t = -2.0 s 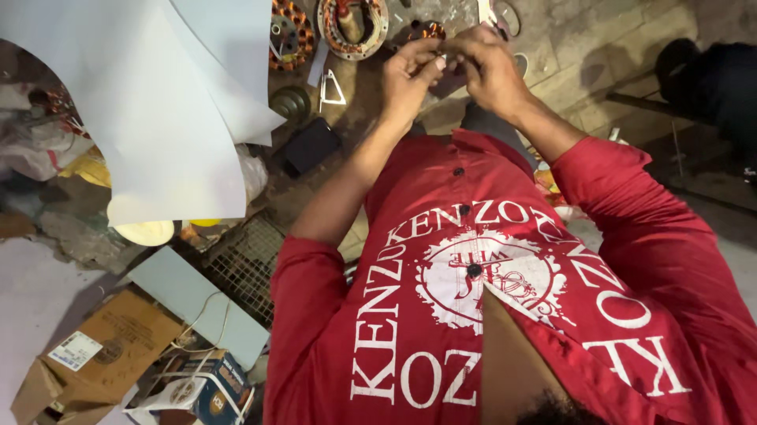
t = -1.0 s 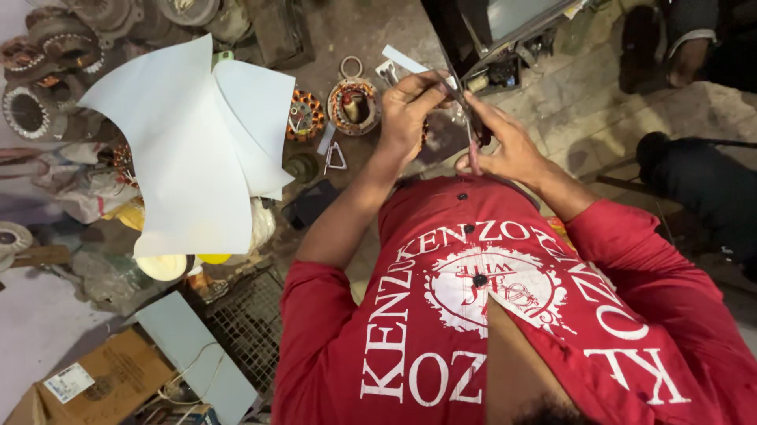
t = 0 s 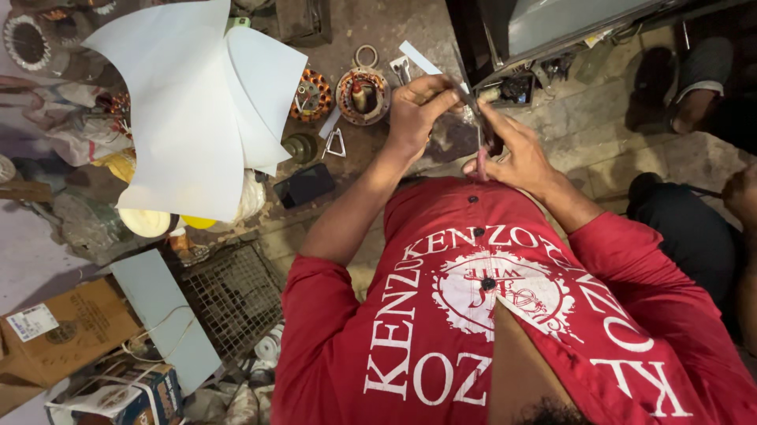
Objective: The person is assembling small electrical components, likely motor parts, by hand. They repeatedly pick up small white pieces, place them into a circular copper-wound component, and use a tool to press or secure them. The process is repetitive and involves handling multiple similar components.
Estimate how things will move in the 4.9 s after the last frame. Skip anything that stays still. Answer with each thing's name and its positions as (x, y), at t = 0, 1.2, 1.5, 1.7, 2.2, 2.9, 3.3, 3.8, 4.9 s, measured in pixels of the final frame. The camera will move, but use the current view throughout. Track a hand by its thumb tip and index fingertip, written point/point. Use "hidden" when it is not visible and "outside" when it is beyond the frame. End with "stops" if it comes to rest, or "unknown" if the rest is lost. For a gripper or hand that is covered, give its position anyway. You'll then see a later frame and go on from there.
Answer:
pink-handled scissors: (479, 130) (466, 93) (466, 93) (466, 93) (466, 93) (466, 93) (466, 93) (466, 93) hidden
small white insulation paper piece: (464, 89) (440, 126) (445, 124) (451, 128) (458, 130) (451, 126) (469, 128) hidden hidden
copper-wound fan stator with steel shaft: (444, 118) (444, 118) (444, 118) (444, 118) (444, 118) (444, 118) (422, 137) (430, 130) (435, 137)
left hand: (454, 93)/(458, 81) (437, 130)/(435, 120) (441, 131)/(439, 120) (443, 135)/(442, 126) (450, 137)/(446, 114) (450, 134)/(424, 100) (426, 138)/(398, 119) (435, 138)/(431, 118) (436, 147)/(437, 137)
right hand: (468, 166)/(481, 100) (450, 127)/(444, 121) (452, 129)/(449, 123) (457, 133)/(454, 127) (464, 130)/(460, 125) (461, 134)/(454, 120) (469, 132)/(470, 128) (449, 142)/(448, 136) (454, 154)/(439, 138)

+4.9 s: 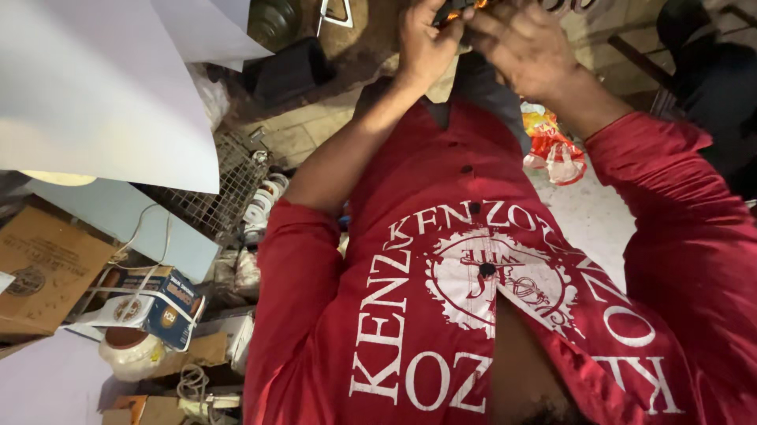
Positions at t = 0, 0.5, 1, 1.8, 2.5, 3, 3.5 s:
copper-wound fan stator with steel shaft: (459, 8) (457, 23) (453, 25) hidden hidden (486, 20) (486, 32)
left hand: (456, 17)/outside (473, 25)/(468, 20) (472, 31)/(470, 25) unknown
right hand: (490, 54)/(471, 30) (520, 30)/(511, 22) (512, 29)/(502, 23) unknown

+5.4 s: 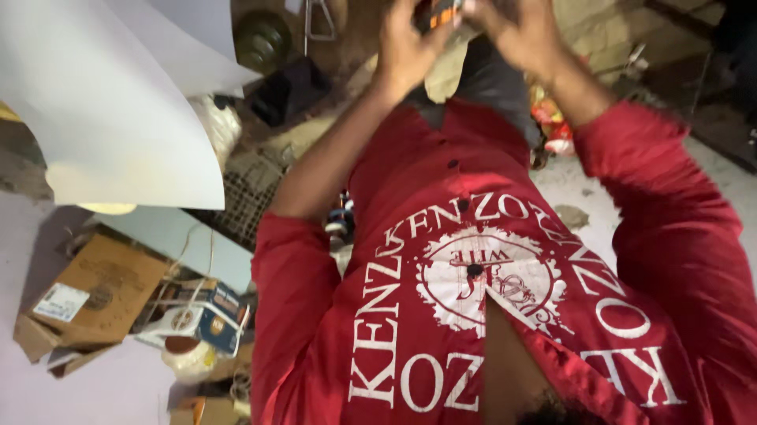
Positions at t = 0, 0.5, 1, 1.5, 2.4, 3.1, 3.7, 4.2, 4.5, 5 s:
copper-wound fan stator with steel shaft: (444, 13) (531, 140) (449, 26) outside (508, 71) (417, 211) (412, 220) (413, 215) (409, 225) (422, 224)
left hand: (460, 13)/outside (518, 188)/(521, 207) (447, 38)/outside outside (546, 202)/(489, 132) (436, 229)/(418, 191) (422, 222)/(414, 213) (416, 224)/(410, 215) (420, 233)/(406, 213) (429, 233)/(425, 218)
right hand: (469, 9)/outside (537, 222)/(602, 133) (474, 58)/(474, 35) outside outside (510, 195)/(520, 197) (475, 207)/(484, 214) (450, 240)/(453, 243) (481, 245)/(477, 243) (472, 232)/(454, 242)

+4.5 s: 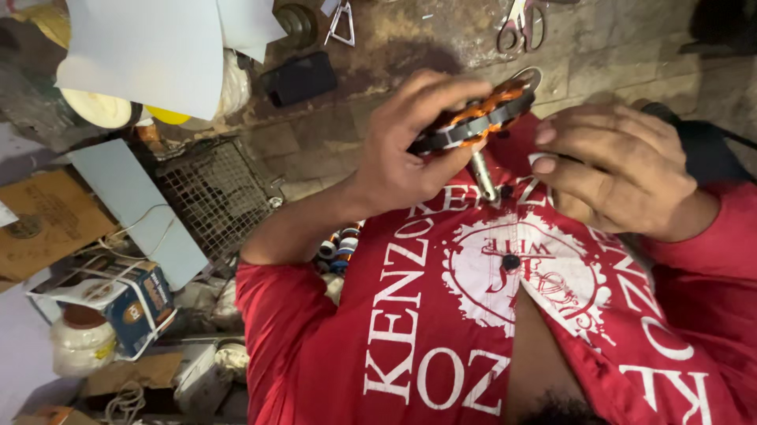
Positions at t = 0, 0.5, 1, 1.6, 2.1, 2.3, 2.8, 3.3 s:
small white insulation paper piece: hidden (510, 142) (502, 137) (501, 139) (513, 170) (514, 173) hidden hidden
copper-wound fan stator with steel shaft: (475, 122) (486, 126) (482, 125) (481, 126) (496, 136) stops
left hand: (476, 143)/(487, 94) (482, 148)/(501, 105) (485, 148)/(489, 114) (486, 149)/(488, 116) (504, 182)/(502, 143) (510, 185)/(498, 147) (511, 183)/(502, 149) (500, 183)/(494, 153)
right hand: (535, 162)/(537, 152) (532, 143)/(519, 141) (511, 152)/(511, 140) (509, 158)/(504, 146) (519, 175)/(538, 109) (522, 183)/(530, 127) (515, 182)/(526, 131) (506, 181)/(516, 131)

